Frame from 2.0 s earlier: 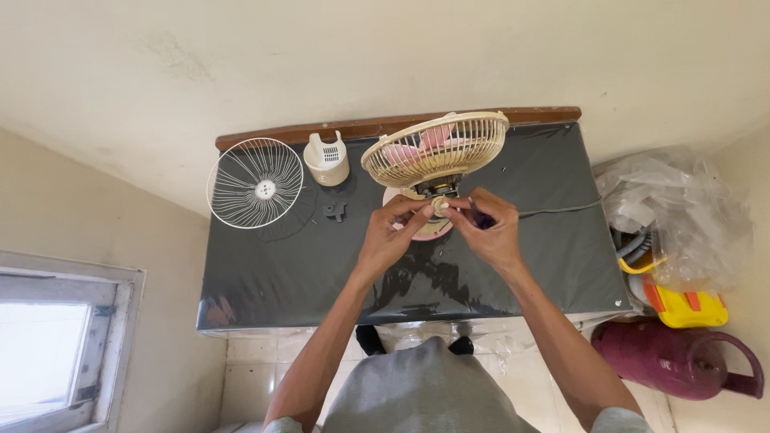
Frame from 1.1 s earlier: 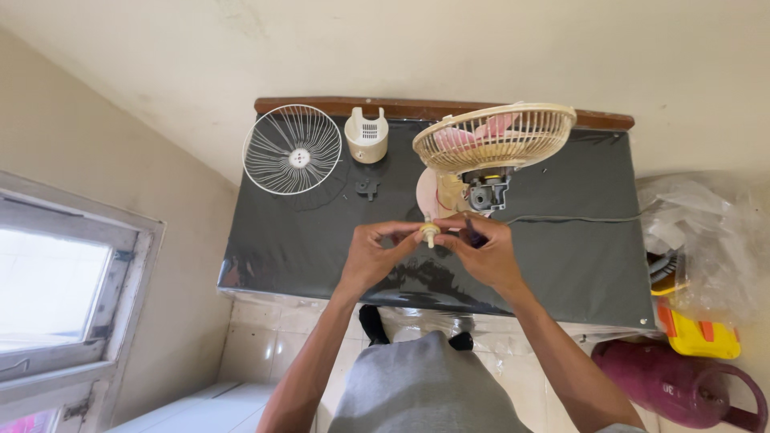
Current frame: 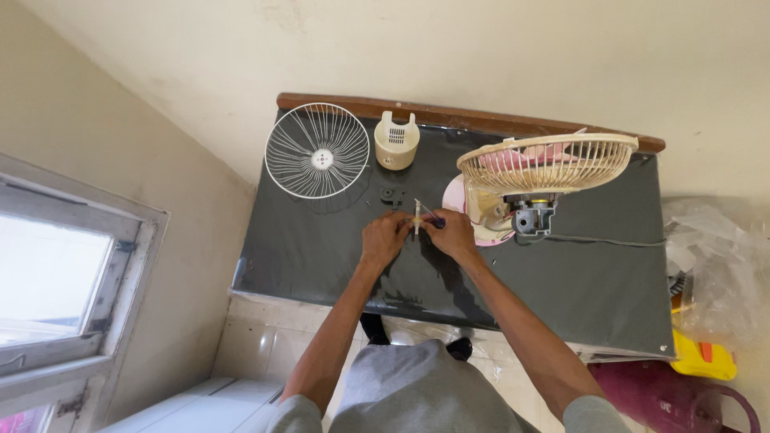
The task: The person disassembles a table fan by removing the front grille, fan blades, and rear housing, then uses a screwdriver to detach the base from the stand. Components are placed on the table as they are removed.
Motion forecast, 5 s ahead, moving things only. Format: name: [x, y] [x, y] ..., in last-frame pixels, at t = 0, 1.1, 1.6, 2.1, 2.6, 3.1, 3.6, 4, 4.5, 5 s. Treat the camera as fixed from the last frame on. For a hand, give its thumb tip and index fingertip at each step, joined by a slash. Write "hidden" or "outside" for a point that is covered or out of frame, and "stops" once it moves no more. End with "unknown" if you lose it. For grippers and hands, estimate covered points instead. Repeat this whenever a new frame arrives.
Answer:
cream and pink table fan: [527, 190] [527, 190] [527, 190] [527, 190] [541, 186] [544, 169] [543, 156] [545, 154] [542, 166] [542, 166]
purple-handled screwdriver: [433, 218] [464, 230] [522, 284] [613, 258] [649, 195] [650, 168] [641, 150] [638, 148] [618, 196] [581, 241]
left hand: [410, 224]/[411, 217] [407, 212]/[403, 211] [474, 245]/[468, 228] [519, 218]/[467, 172] [537, 181]/[501, 126] [535, 154]/[500, 107] [532, 135]/[499, 97] [528, 130]/[498, 97] [508, 185]/[474, 153] [551, 239]/[553, 219]
right hand: [421, 223]/[423, 216] [459, 234]/[461, 225] [523, 290]/[522, 283] [588, 242]/[612, 226] [615, 189]/[658, 151] [615, 167]/[651, 137] [606, 149]/[639, 125] [605, 148]/[642, 123] [604, 185]/[635, 165] [565, 234]/[568, 219]

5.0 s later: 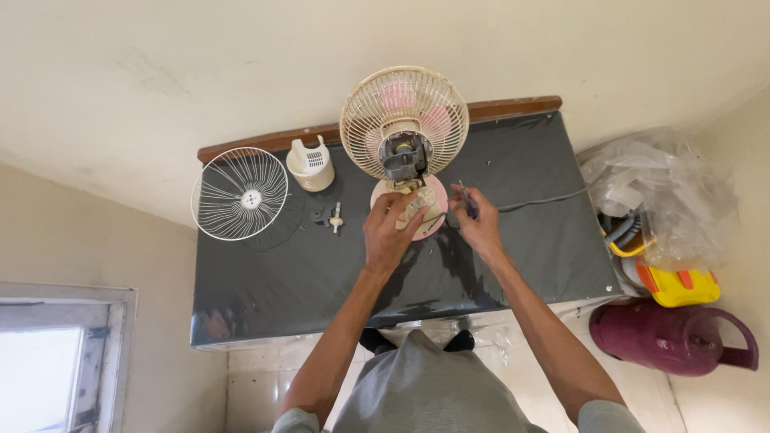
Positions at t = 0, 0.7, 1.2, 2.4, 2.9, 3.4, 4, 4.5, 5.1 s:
purple-handled screwdriver: [468, 202] [463, 218] [449, 214] [441, 209] [439, 208] [439, 209] [444, 206] stops
round white plastic gear: [422, 198] [426, 206] [432, 197] [455, 187] [455, 185] [454, 187] [462, 188] stops
right hand: [452, 200]/[451, 186] [449, 218]/[450, 206] [452, 218]/[440, 203] [444, 215]/[432, 202] [440, 215]/[429, 200] [441, 218]/[428, 201] [441, 214]/[433, 200] [442, 212]/[433, 204] [441, 210]/[439, 205]

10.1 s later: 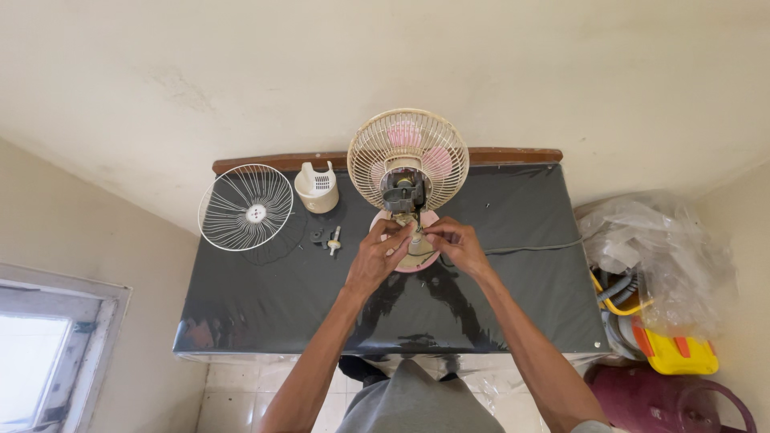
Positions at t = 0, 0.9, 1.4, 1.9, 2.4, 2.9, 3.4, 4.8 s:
purple-handled screwdriver: [438, 235] [441, 238] [439, 238] [439, 235] [439, 236] [439, 240] [433, 252] [430, 255]
round white plastic gear: [405, 221] [405, 222] [405, 222] [405, 221] [405, 223] [405, 226] [403, 249] [398, 258]
left hand: [409, 242]/[414, 223] [410, 241]/[413, 223] [410, 242]/[413, 222] [407, 243]/[413, 223] [408, 243]/[412, 222] [408, 246]/[412, 224] [402, 263]/[402, 242] [395, 266]/[396, 248]
right hand: [429, 239]/[424, 233] [427, 237]/[418, 237] [425, 240]/[423, 234] [427, 231]/[420, 236] [421, 238]/[422, 232] [422, 242]/[423, 240] [417, 256]/[424, 258] [410, 252]/[408, 254]

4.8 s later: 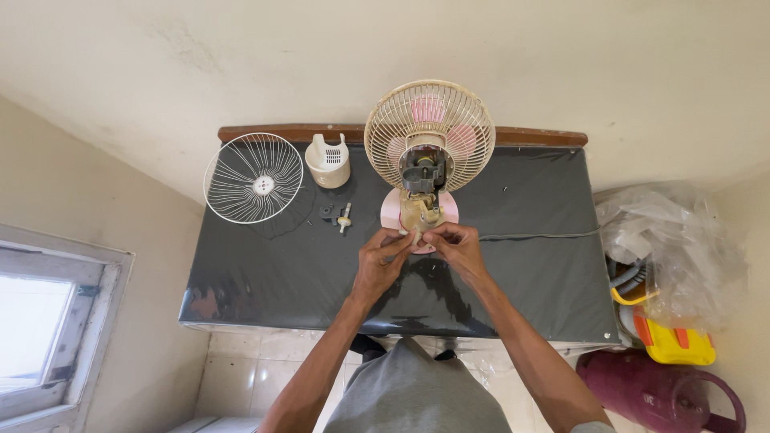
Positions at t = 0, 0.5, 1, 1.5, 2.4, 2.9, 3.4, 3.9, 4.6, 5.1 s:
purple-handled screwdriver: [448, 238] [444, 235] [442, 240] [427, 240] [432, 246] [437, 249] [457, 245] [479, 239] [493, 255] [494, 267]
round white plastic gear: [415, 239] [417, 237] [413, 238] [401, 238] [366, 222] stops
left hand: [413, 248]/[416, 229] [416, 251]/[416, 233] [409, 249]/[409, 230] [396, 247]/[398, 229] [363, 235]/[368, 221] [360, 226]/[365, 209] [366, 224]/[364, 209] [407, 216]/[403, 204] [438, 234]/[429, 214] [436, 235]/[428, 215]
right hand: [427, 234]/[425, 236] [427, 232]/[424, 234] [424, 232]/[419, 242] [411, 235]/[405, 240] [424, 252]/[414, 247] [428, 254]/[418, 236] [447, 248]/[441, 232] [471, 239]/[470, 223] [488, 262]/[500, 240] [489, 265]/[496, 248]

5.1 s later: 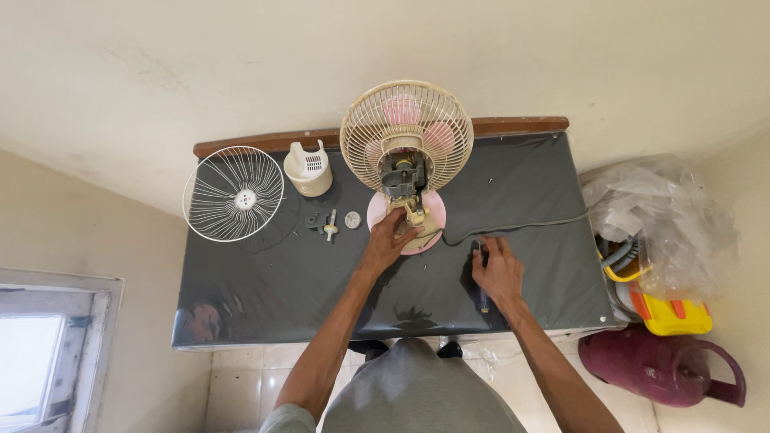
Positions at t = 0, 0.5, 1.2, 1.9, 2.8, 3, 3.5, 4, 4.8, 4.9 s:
right hand: [477, 252]/[482, 234] [437, 219]/[432, 206] [436, 223]/[427, 212] [435, 224]/[430, 215] [435, 220]/[431, 212] [435, 221]/[430, 211] [435, 216]/[426, 218] [432, 222]/[428, 214] [432, 225]/[427, 213] [442, 216]/[432, 207]

